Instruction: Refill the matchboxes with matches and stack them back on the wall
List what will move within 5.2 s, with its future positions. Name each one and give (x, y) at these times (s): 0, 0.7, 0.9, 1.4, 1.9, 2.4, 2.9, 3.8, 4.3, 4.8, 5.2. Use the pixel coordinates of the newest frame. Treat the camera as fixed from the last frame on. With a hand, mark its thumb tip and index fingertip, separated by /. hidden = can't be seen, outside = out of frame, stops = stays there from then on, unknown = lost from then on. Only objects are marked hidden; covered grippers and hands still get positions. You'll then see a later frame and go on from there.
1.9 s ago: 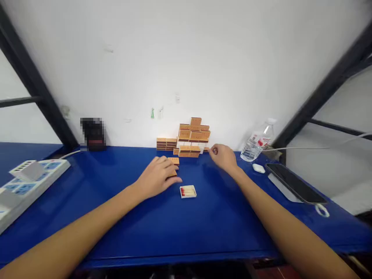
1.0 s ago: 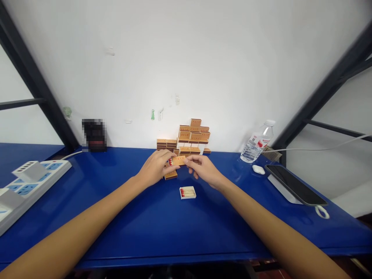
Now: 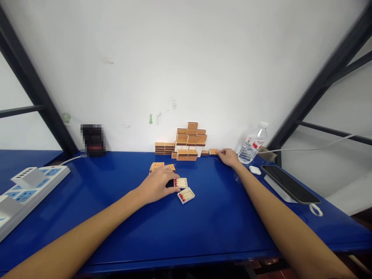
white matchbox tray: hidden hidden hidden hidden hidden (169, 170) (173, 169) (179, 174) (179, 173) (180, 175) (186, 176)
orange matchbox sleeve: (158, 165) (161, 166) (159, 165) (172, 168) (175, 166) (177, 169) (182, 167) (211, 150) (205, 150) stops
left hand: (181, 189)/(182, 181) (169, 171)/(167, 163) (164, 168)/(161, 164) (174, 173)/(174, 164) (175, 173)/(173, 162) (177, 176)/(176, 165) (178, 176)/(177, 165) (179, 180)/(178, 170) (179, 181)/(177, 169) (180, 182)/(178, 168) (169, 181)/(162, 176)
right hand: (217, 152)/(218, 155) (215, 154)/(216, 155) (214, 154)/(214, 156) (186, 160)/(186, 163) (181, 162)/(183, 165) (178, 167)/(181, 171) (183, 165)/(187, 172) (215, 147)/(215, 151) (208, 152)/(208, 150) (180, 171)/(182, 176) (186, 171)/(188, 176)

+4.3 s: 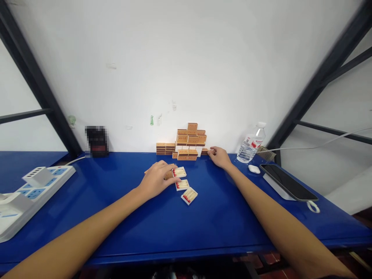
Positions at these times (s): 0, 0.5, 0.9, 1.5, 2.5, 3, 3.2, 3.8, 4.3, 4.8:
white matchbox tray: (180, 172) (180, 174) (187, 175) stops
orange matchbox sleeve: (170, 176) (170, 176) (169, 175) (173, 169) (218, 148) (214, 150) stops
orange matchbox sleeve: hidden hidden hidden hidden hidden hidden hidden (151, 177) (153, 173) (162, 162)
left hand: (180, 180)/(178, 168) (181, 181)/(179, 168) (171, 180)/(164, 176) (173, 174)/(171, 169) (176, 182)/(175, 178) (176, 190)/(172, 183) (172, 182)/(169, 173) (154, 174)/(155, 169) (152, 183)/(157, 170) (165, 168)/(162, 163)
right hand: (208, 152)/(209, 151) (181, 170)/(182, 175) (187, 170)/(189, 176) (181, 166)/(182, 173) (222, 149)/(222, 153) (215, 149)/(219, 155) (214, 149)/(217, 152) (215, 150)/(216, 152) (214, 153)/(217, 151) (198, 154)/(199, 156)

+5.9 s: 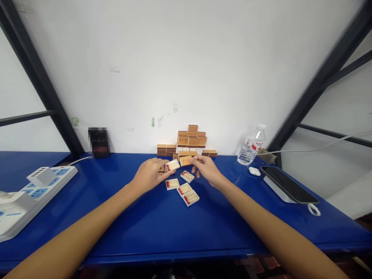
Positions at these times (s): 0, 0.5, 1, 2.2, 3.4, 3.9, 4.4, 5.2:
white matchbox tray: (173, 165) (156, 169) (148, 182) (141, 189) stops
white matchbox tray: hidden hidden hidden hidden (165, 166) (162, 179) stops
orange matchbox sleeve: (186, 160) (209, 149) stops
orange matchbox sleeve: (159, 177) (159, 177) (159, 177) (165, 166) (202, 152) (216, 149) stops
orange matchbox sleeve: (160, 169) (160, 169) (160, 169) (160, 169) (160, 169) (160, 169) (161, 169) (164, 162)
left hand: (172, 171)/(169, 164) (156, 174)/(153, 170) (145, 189)/(145, 184) (166, 172)/(166, 165) (165, 171)/(163, 167) (162, 185)/(159, 179) (158, 169)/(157, 169) (165, 166)/(161, 162)
right hand: (188, 159)/(190, 163) (213, 148)/(215, 152) (208, 153)/(210, 153) (180, 165)/(178, 169) (205, 152)/(208, 157) (218, 149)/(220, 153) (216, 150)/(217, 152) (197, 155)/(198, 159)

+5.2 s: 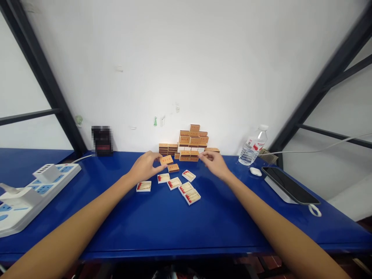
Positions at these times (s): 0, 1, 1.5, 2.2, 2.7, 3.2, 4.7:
white matchbox tray: hidden (168, 169) (168, 170) (166, 162) (162, 160) (156, 165) hidden
orange matchbox sleeve: (166, 160) (177, 167) (179, 167) (178, 159) (191, 156) (216, 147) (209, 146)
left hand: (167, 165)/(163, 160) (178, 174)/(175, 166) (179, 175)/(177, 167) (170, 166)/(169, 160) (166, 164)/(163, 158) (159, 167)/(157, 164) (172, 174)/(176, 174)
right hand: (199, 154)/(200, 158) (181, 168)/(180, 172) (182, 172)/(179, 173) (189, 160)/(192, 165) (195, 157)/(199, 161) (219, 147)/(220, 150) (214, 152)/(214, 146)

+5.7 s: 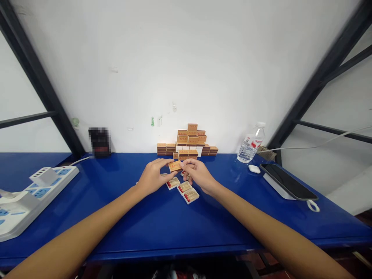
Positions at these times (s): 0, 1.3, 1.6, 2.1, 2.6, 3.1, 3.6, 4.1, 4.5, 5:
white matchbox tray: hidden (165, 167) (166, 168) (169, 169) (172, 170) (182, 161) (183, 159) (184, 161) (183, 159) (185, 158)
orange matchbox sleeve: (175, 166) (206, 148) (217, 146) stops
bunch of red-tipped matches: hidden (165, 166) (166, 167) (169, 168) (172, 169) (182, 160) (183, 159) (184, 167) stops
left hand: (176, 172)/(176, 161) (170, 170)/(167, 161) (172, 173)/(170, 163) (172, 173)/(174, 164) (175, 176)/(174, 166) (186, 165)/(184, 155) (183, 162)/(179, 161) (183, 164)/(179, 162) (182, 163)/(179, 160) (181, 162)/(181, 159)
right hand: (180, 163)/(181, 167) (206, 149)/(211, 148) (216, 145)/(219, 147) (217, 145)/(218, 147) (218, 146)/(219, 148) (183, 156)/(187, 166) (185, 156)/(188, 162) (187, 159)/(187, 161) (188, 161)/(187, 160) (191, 159)/(189, 158)

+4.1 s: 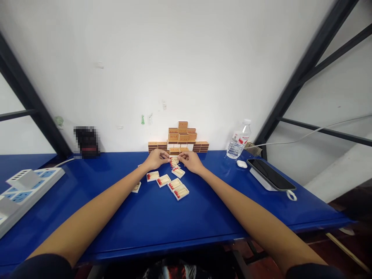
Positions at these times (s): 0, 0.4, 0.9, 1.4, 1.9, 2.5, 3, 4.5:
white matchbox tray: (178, 172) (178, 172) (178, 172) (178, 172) (178, 172) (178, 171) (174, 164) (174, 156)
white matchbox tray: (174, 159) (173, 157) (175, 155) (203, 161) stops
left hand: (174, 162)/(170, 160) (172, 161)/(170, 158) (172, 160)/(172, 157) (168, 166)/(167, 163) (173, 173)/(170, 169) (169, 172)/(169, 165) (166, 165)/(167, 161) (169, 158)/(170, 156)
right hand: (178, 157)/(178, 159) (178, 159)/(178, 158) (182, 157)/(180, 156) (204, 157)/(206, 159) (178, 176)/(184, 173) (184, 175)/(180, 171) (177, 170)/(177, 164) (178, 157)/(178, 156)

